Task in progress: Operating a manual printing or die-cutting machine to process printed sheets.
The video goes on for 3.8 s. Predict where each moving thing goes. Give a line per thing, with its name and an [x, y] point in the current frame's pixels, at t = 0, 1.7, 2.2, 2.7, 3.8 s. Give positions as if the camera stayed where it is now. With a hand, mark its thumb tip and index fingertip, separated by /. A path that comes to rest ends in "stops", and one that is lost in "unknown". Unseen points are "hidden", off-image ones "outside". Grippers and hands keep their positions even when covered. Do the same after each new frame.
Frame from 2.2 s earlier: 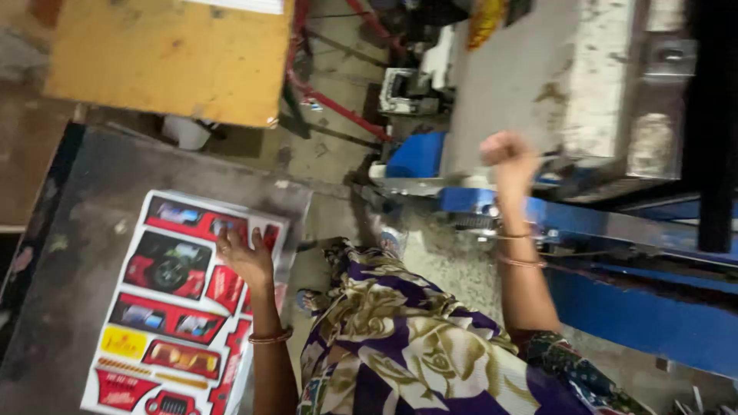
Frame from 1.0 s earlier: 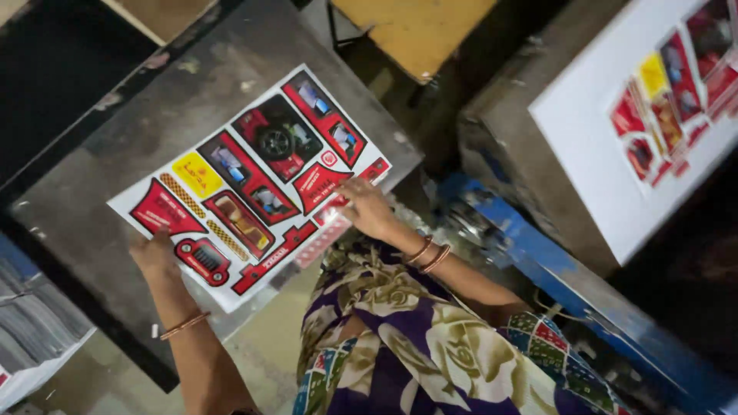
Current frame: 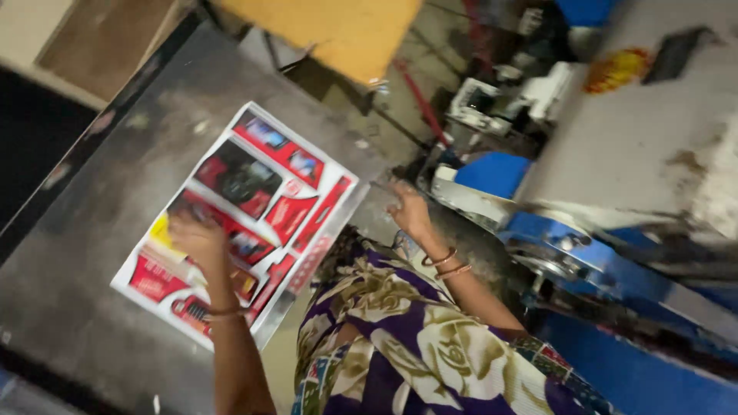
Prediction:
red car sticker sheet: hidden [257, 228] [256, 224] [243, 224] [243, 224]
left hand: [211, 215]/[195, 206] [169, 293]/[166, 293] [153, 298]/[127, 302] [225, 195]/[195, 189] [197, 246]/[189, 246]

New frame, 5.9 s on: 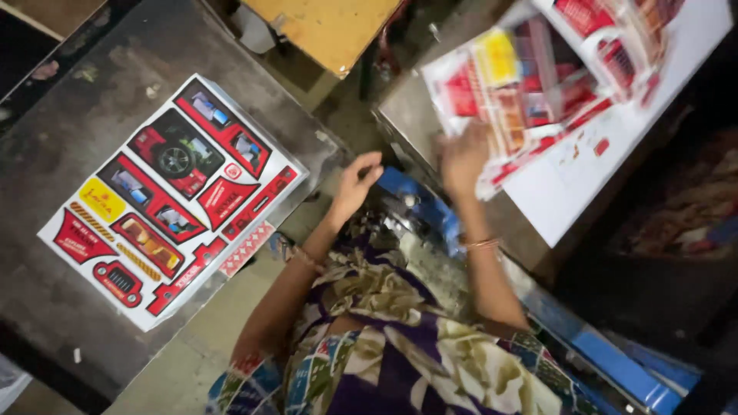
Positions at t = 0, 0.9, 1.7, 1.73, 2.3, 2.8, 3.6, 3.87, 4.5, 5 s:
red car sticker sheet: [525, 86] [152, 233] [165, 217] [165, 217] [165, 217] [165, 217] hidden hidden hidden hidden
red car sticker sheet: [623, 29] hidden hidden hidden [662, 124] [259, 140] [129, 249] [128, 247] [143, 239] [143, 239]
red car sticker sheet: hidden hidden hidden hidden hidden [571, 83] hidden hidden hidden [410, 133]
left hand: [377, 168]/[376, 154] [62, 272]/[34, 271] [204, 185]/[188, 170] [226, 183]/[212, 167] [380, 189]/[382, 174] [188, 198]/[177, 183] [66, 241]/[65, 235] [65, 235]/[65, 236] [320, 182]/[309, 160] [352, 173]/[353, 169]
right hand: [455, 145]/[459, 133] [282, 219]/[271, 171] [388, 215]/[389, 200] [414, 215]/[411, 202] [582, 146]/[600, 144] [316, 208]/[317, 185] [301, 212]/[300, 168] [293, 213]/[291, 176] outside [355, 206]/[369, 184]

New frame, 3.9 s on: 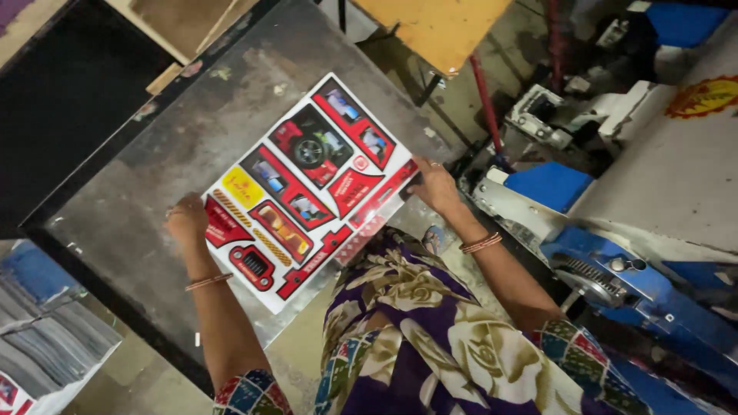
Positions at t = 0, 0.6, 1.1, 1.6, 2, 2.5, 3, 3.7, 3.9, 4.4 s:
red car sticker sheet: [309, 190] [368, 167] [368, 167] hidden hidden hidden hidden hidden hidden hidden
red car sticker sheet: hidden hidden [548, 116] [274, 229] [274, 225] [284, 216] [296, 197] [296, 197] [296, 197] hidden
red car sticker sheet: hidden hidden [678, 82] [678, 82] hidden hidden hidden [504, 131] [347, 187] [275, 228]
left hand: [201, 197]/[199, 199] [442, 162]/[435, 141] [460, 161]/[459, 158] [191, 266]/[187, 262] [175, 247]/[150, 238] [194, 223]/[178, 216] [426, 168]/[421, 151] [390, 181]/[385, 172] [248, 220]/[233, 222] [188, 246]/[165, 240]
right hand: [410, 190]/[414, 156] outside [471, 186]/[483, 168] [364, 233]/[358, 209] [399, 218]/[378, 172] [399, 218]/[400, 176] outside [440, 212]/[452, 179] [402, 223]/[400, 203] [398, 214]/[392, 163]

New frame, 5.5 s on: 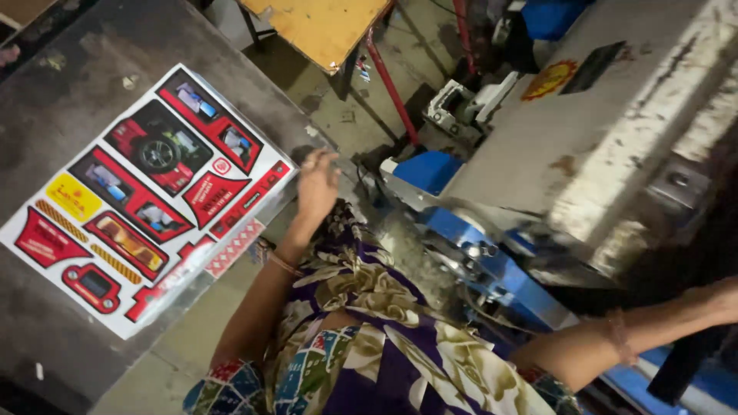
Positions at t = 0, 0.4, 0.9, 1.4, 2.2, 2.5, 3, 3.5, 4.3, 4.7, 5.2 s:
red car sticker sheet: hidden [532, 101] [119, 230] [123, 242] [128, 226] [128, 226] [128, 226] hidden hidden hidden hidden
red car sticker sheet: hidden [607, 7] [607, 7] hidden hidden hidden [394, 127] [74, 266] [110, 258] [115, 242] [115, 242]
left hand: [337, 170]/[334, 154] [401, 168]/[403, 155] [65, 270]/[62, 271] [42, 266]/[26, 258] [262, 182]/[249, 165] [333, 186]/[328, 166] [351, 169]/[354, 165] [37, 304]/[39, 299] [29, 270]/[24, 261] [252, 191]/[240, 175] [356, 188]/[353, 172]

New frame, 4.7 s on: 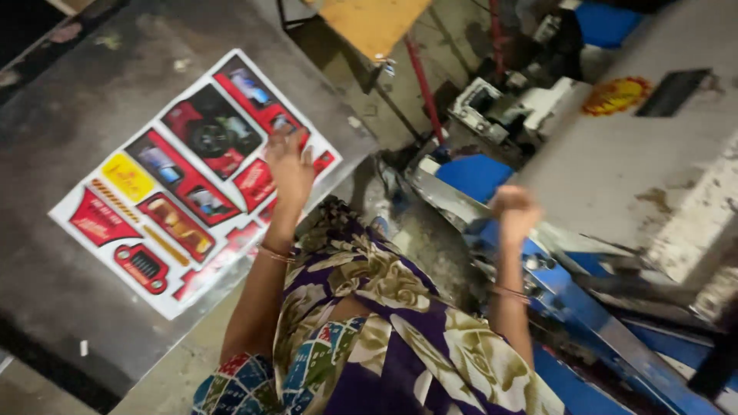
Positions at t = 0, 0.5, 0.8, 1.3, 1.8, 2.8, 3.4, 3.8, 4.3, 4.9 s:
red car sticker sheet: [600, 32] [600, 32] [444, 102] [140, 206] [165, 194] [169, 189] [169, 189] hidden hidden hidden
red car sticker sheet: hidden hidden [602, 22] [602, 22] hidden hidden [370, 113] [171, 212] [205, 198] [195, 192]
left hand: [306, 150]/[298, 132] [407, 156]/[406, 140] [381, 142]/[383, 138] [87, 252]/[90, 253] [60, 220]/[53, 205] [382, 170]/[380, 149] [297, 154]/[294, 154] [88, 261]/[87, 256] [78, 222]/[75, 211] [314, 181]/[310, 162]
right hand: [518, 196]/[514, 196] [578, 151]/[574, 152] [382, 170]/[394, 139] [268, 212]/[262, 187] [307, 177]/[306, 140] unknown

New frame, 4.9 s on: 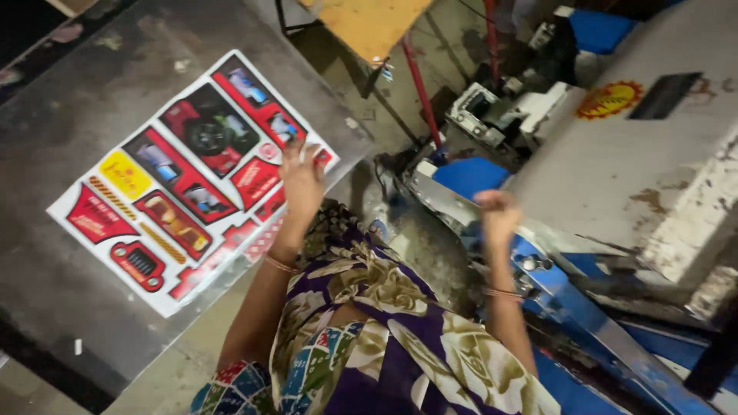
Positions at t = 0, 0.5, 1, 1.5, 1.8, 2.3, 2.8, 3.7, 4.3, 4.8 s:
red car sticker sheet: hidden [666, 119] [324, 147] [179, 219] [188, 207] [187, 201] [187, 201] hidden hidden hidden
red car sticker sheet: hidden hidden [561, 80] hidden hidden hidden hidden [178, 221] [197, 220] [179, 220]
left hand: [314, 165]/[310, 145] [439, 179]/[440, 165] [242, 187]/[242, 176] [74, 265]/[50, 262] [65, 226]/[67, 221] [192, 188]/[183, 178] [408, 181]/[409, 165] [105, 256]/[101, 252] [89, 226]/[94, 224] [169, 195]/[156, 185]
right hand: [504, 205]/[498, 199] [616, 163]/[611, 167] [350, 200]/[350, 177] [297, 232]/[287, 180] [315, 197]/[319, 156] [369, 219]/[372, 208] outside [284, 230]/[280, 204] [322, 206]/[325, 163] [370, 214]/[373, 195]

